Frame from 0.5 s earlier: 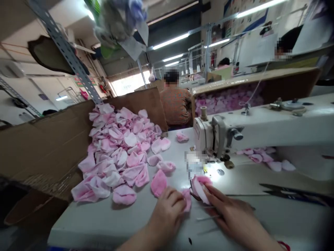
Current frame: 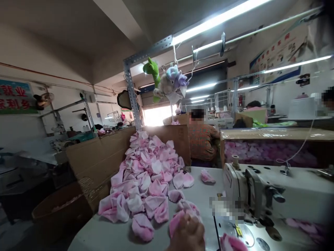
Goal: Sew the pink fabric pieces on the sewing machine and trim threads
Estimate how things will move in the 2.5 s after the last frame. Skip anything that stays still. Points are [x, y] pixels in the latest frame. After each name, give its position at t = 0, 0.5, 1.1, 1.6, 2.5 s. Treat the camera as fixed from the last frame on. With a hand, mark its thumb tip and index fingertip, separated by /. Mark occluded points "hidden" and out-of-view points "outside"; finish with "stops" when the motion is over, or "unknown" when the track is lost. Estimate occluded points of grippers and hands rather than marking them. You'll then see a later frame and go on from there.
pink fabric piece: [195, 227] outside outside [232, 244] [238, 232]
pink and white fabric piece: hidden hidden [232, 246] [237, 236] hidden
left hand: [200, 232]/[204, 234] outside outside [241, 246]/[241, 242] [249, 239]/[250, 239]

